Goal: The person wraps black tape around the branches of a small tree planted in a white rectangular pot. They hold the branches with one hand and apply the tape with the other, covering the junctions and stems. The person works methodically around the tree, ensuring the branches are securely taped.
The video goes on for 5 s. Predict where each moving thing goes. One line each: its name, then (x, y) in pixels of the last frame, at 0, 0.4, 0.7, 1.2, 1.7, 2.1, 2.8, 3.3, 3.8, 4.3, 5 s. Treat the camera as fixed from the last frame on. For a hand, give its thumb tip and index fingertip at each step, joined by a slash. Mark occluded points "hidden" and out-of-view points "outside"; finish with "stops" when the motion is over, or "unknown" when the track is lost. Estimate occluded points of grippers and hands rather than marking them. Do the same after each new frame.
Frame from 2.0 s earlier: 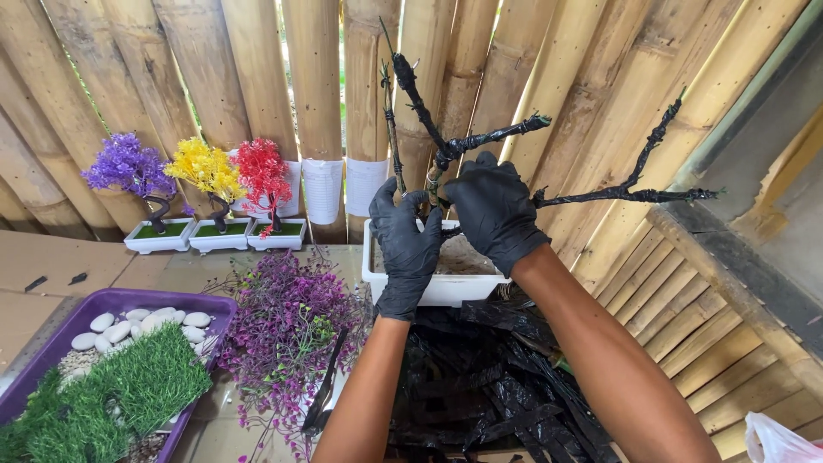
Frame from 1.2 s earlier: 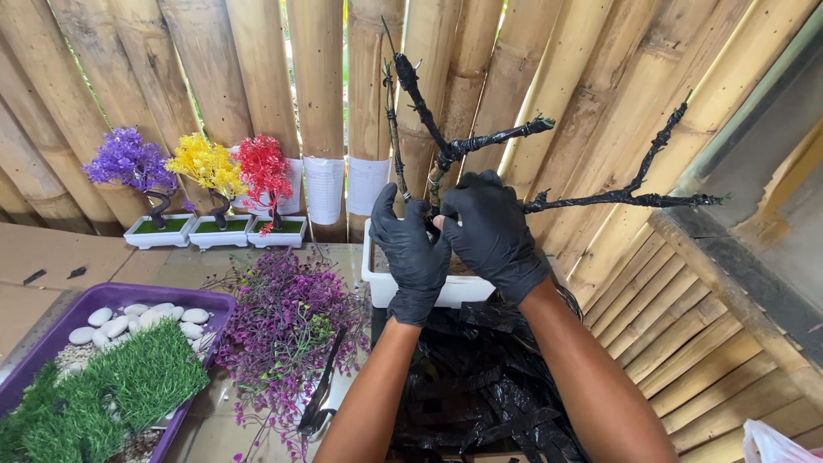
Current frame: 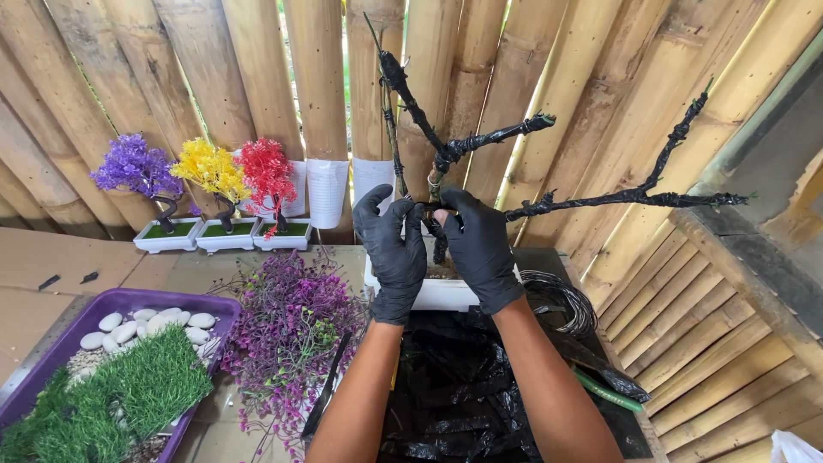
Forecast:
left hand: (417, 204)/(413, 209) (423, 190)/(417, 197) (423, 187)/(419, 186) (425, 180)/(422, 171) (428, 171)/(419, 148) (428, 167)/(428, 155) (426, 212)/(424, 180) (436, 206)/(431, 196) (438, 204)/(432, 195) (437, 202)/(430, 191) (438, 200)/(431, 186)
right hand: (434, 206)/(442, 194) (435, 200)/(440, 189) (447, 198)/(443, 181) (436, 182)/(449, 163) (419, 166)/(429, 154) (424, 164)/(430, 152) (457, 175)/(461, 161) (457, 173)/(475, 146) (435, 189)/(448, 170) (431, 193)/(442, 174) (442, 204)/(445, 172)

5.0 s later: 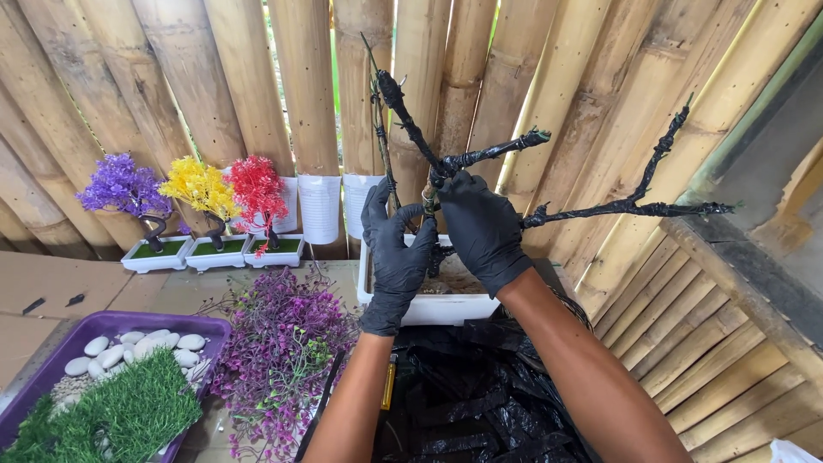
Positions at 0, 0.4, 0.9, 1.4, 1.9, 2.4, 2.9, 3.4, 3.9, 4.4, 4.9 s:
left hand: (435, 218)/(427, 204) (436, 216)/(431, 202) (442, 215)/(431, 205) (441, 227)/(414, 209) (442, 228)/(427, 218) (430, 224)/(424, 225) (423, 213)/(419, 215) (423, 214)/(419, 208) (427, 209)/(422, 202) stops
right hand: (438, 220)/(440, 188) (436, 216)/(442, 189) (435, 214)/(446, 218) (422, 217)/(433, 224) (417, 231)/(429, 241) (453, 212)/(457, 198) (428, 216)/(436, 204) (425, 212)/(436, 208) (423, 214)/(436, 210) (465, 269)/(464, 265) (457, 434)/(455, 410)

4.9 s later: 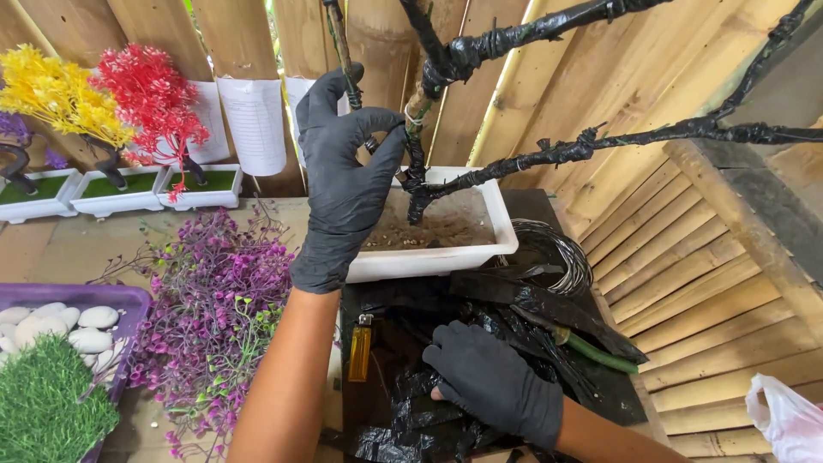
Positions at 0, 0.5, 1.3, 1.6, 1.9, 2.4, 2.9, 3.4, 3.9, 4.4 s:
black plastic tape strip: hidden (483, 320) (524, 313) (504, 288) (480, 244) (464, 223) (466, 250) (472, 261) (457, 277) hidden
left hand: (399, 130)/(402, 123) (399, 134)/(403, 128) (402, 130)/(400, 120) (402, 132)/(400, 122) (401, 131)/(402, 121) (402, 133)/(391, 105) (402, 129)/(393, 125) (407, 136)/(416, 113) (407, 131)/(407, 117) (364, 140)/(366, 113)
right hand: (439, 395)/(437, 369) (464, 291)/(457, 291) (505, 267)/(497, 256) (513, 252)/(483, 245) (493, 229)/(464, 180) (467, 186)/(484, 125) (461, 166)/(484, 161) (465, 158)/(471, 168) (415, 144)/(431, 118) (408, 136)/(420, 134)

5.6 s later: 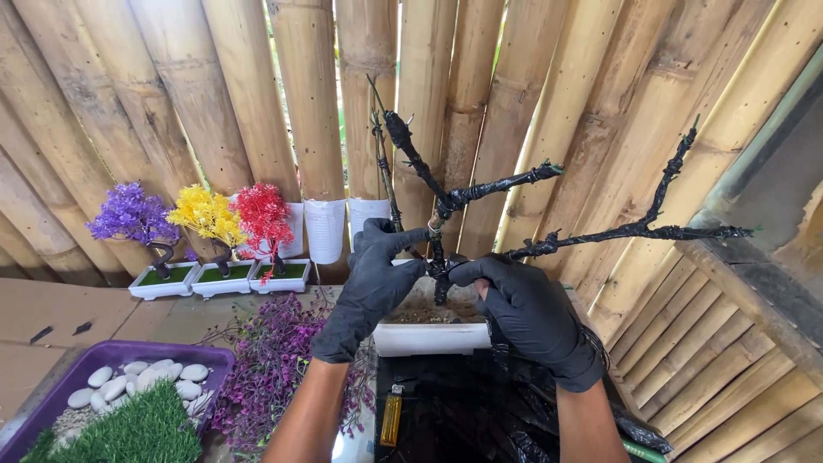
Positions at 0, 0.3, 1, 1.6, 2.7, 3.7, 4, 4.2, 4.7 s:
black plastic tape strip: (495, 334) (488, 333) (481, 340) (503, 325) (619, 380) (471, 323) (478, 308) (471, 307) (469, 316)
left hand: (423, 263)/(426, 230) (418, 264)/(423, 229) (449, 283)/(438, 233) (431, 285)/(445, 233) (428, 288)/(441, 234) (444, 278)/(431, 234) (445, 282)/(434, 233) (444, 272)/(432, 232) (446, 247)/(441, 228)
right hand: (474, 273)/(458, 274) (466, 267)/(457, 273) (449, 295)/(458, 278) (558, 363)/(572, 374) (747, 357)/(731, 344) (452, 267)/(456, 272) (484, 234)/(498, 242) (456, 201)/(467, 206) (442, 207)/(457, 213)

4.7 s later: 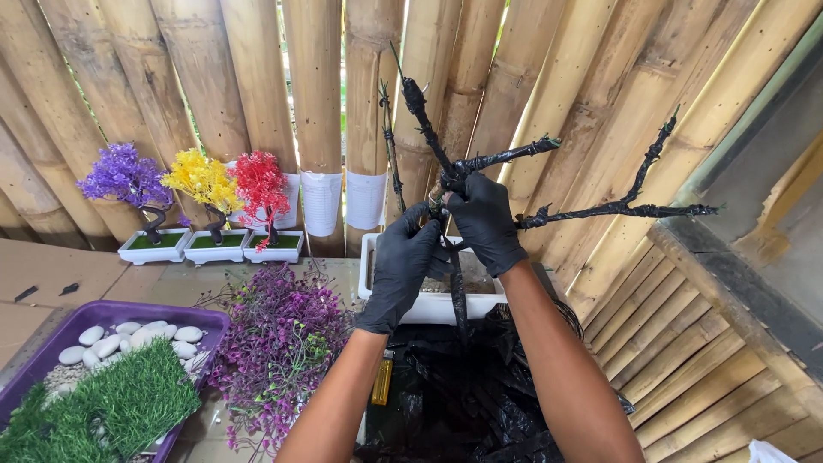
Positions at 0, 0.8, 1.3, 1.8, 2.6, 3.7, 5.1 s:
black plastic tape strip: (457, 286) (468, 265) (468, 278) stops
left hand: (440, 218)/(435, 201) (435, 213)/(435, 206) (431, 212)/(433, 203) (433, 212)/(434, 206) (413, 211)/(411, 191) (418, 201)/(421, 195) (423, 213)/(425, 214)
right hand: (436, 183)/(449, 190) (430, 172)/(445, 168) (417, 170)/(448, 175) (434, 197)/(440, 194) (431, 197)/(437, 198) (429, 197)/(437, 199) (419, 200)/(438, 200)

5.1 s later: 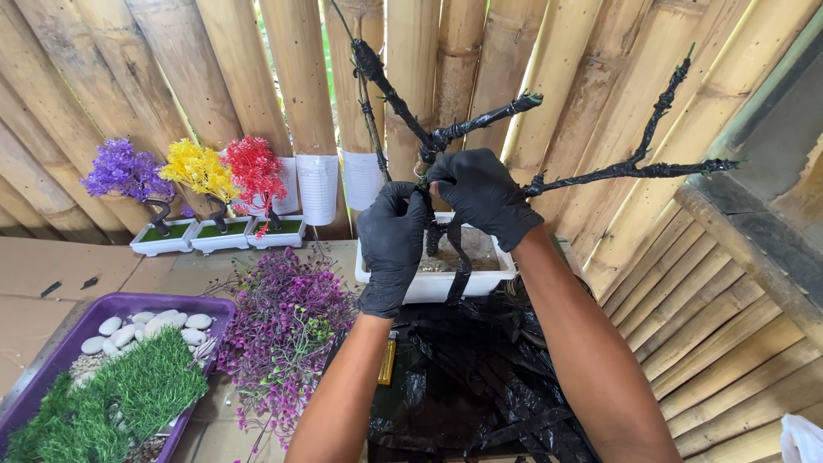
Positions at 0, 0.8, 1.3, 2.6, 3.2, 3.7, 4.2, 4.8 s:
black plastic tape strip: (460, 260) (464, 259) (463, 260) (461, 289) (427, 236) (428, 259) (418, 244) (411, 238)
left hand: (414, 192)/(416, 192) (418, 196)/(419, 188) (421, 192)/(419, 186) (434, 206)/(419, 187) (442, 200)/(407, 180) (441, 202)/(414, 186) (429, 200)/(419, 189) (421, 195)/(420, 188)
right hand: (411, 178)/(433, 177) (416, 181)/(433, 170) (419, 181)/(434, 168) (430, 202)/(435, 209) (433, 219)/(442, 220) (425, 232)/(441, 230) (429, 190)/(433, 180) (422, 188)/(430, 178)

